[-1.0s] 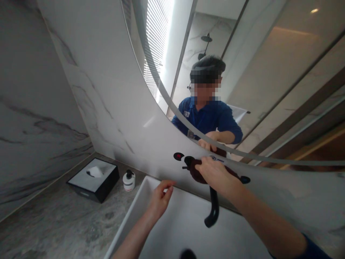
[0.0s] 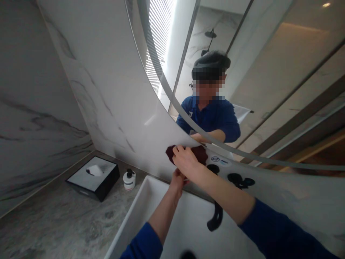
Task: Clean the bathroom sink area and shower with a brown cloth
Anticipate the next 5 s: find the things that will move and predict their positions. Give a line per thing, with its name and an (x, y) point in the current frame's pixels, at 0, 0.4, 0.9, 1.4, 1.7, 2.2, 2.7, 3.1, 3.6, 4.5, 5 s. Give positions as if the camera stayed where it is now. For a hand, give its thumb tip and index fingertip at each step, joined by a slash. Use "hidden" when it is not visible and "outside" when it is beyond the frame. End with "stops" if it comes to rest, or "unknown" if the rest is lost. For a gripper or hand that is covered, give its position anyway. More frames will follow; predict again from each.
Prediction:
brown cloth: (186, 153) (194, 154) (222, 166) (215, 184) (221, 178) (219, 204) (213, 220) (272, 238) (263, 199) (246, 189) (245, 185)
left hand: (187, 172)/(187, 173) (181, 175)/(179, 173) (192, 168)/(189, 165) (219, 213)/(213, 211) (229, 218)/(220, 221) (229, 223)/(220, 220) (203, 205)/(197, 197) (237, 204)/(214, 188) (230, 206)/(215, 188) (232, 205)/(214, 188) (229, 204)/(212, 187)
right hand: (177, 162)/(176, 161) (189, 159)/(186, 156) (228, 176)/(222, 163) (223, 184)/(212, 176) (225, 183)/(218, 171) (228, 209)/(216, 194) (222, 227)/(212, 218) (282, 239)/(265, 216) (260, 189)/(251, 186) (251, 189)/(240, 178) (255, 190)/(243, 184)

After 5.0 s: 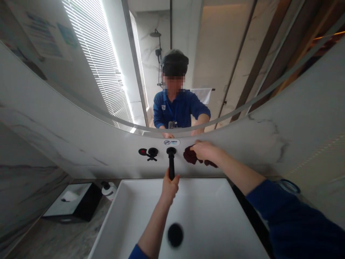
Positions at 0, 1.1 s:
brown cloth: (193, 155) (187, 182)
right hand: (199, 156)/(192, 154) (189, 172)/(188, 168)

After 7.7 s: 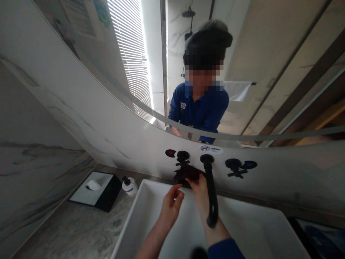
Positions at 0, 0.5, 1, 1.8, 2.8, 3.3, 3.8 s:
brown cloth: hidden hidden (167, 174) (145, 164) (131, 174) (125, 179) (126, 161)
white soap pump bottle: (129, 187) (129, 187) (129, 187) (119, 214) (109, 230) (109, 225) (120, 207)

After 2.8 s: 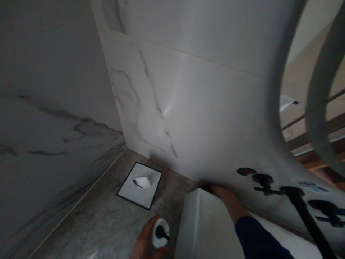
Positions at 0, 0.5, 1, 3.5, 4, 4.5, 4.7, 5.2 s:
brown cloth: (178, 174) (166, 175) (202, 168) outside hidden (159, 141) (181, 143) (166, 170)
white soap pump bottle: (160, 234) (164, 231) (171, 210) hidden hidden (171, 204) stops
left hand: (158, 245)/(156, 217) (162, 246)/(161, 214) (170, 221)/(170, 198) unknown

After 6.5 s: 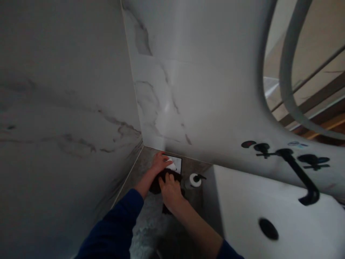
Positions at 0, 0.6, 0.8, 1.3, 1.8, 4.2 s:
brown cloth: (166, 183) (162, 198) (161, 194) (184, 215) (169, 197) (167, 174)
black tissue box with silver top: (171, 166) (172, 169) (172, 168) (178, 167) (168, 177) (175, 175)
left hand: (170, 162)/(168, 161) (171, 161)/(168, 161) (171, 161)/(168, 161) (169, 159)/(167, 157) (146, 170)/(143, 165) (154, 174)/(151, 173)
right hand: (166, 186)/(161, 177) (161, 198)/(157, 193) (153, 195)/(149, 190) (185, 210)/(184, 199) (168, 206)/(168, 191) (165, 175)/(163, 175)

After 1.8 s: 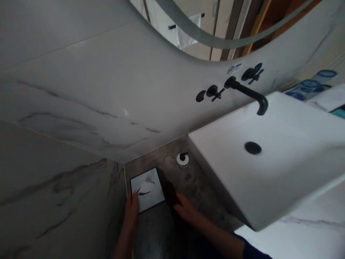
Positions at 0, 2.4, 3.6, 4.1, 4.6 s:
brown cloth: (170, 194) (159, 175) (179, 192) (170, 219) (183, 195)
black tissue box with silver top: (147, 191) (153, 205) (156, 187) stops
left hand: (134, 192)/(131, 187) (143, 189)/(143, 189) (157, 198)/(155, 197) (156, 210)/(152, 206) (150, 205)/(155, 201)
right hand: (174, 203)/(168, 190) (158, 177)/(156, 178) (174, 192)/(172, 185) (172, 203)/(163, 203) (181, 196)/(177, 189)

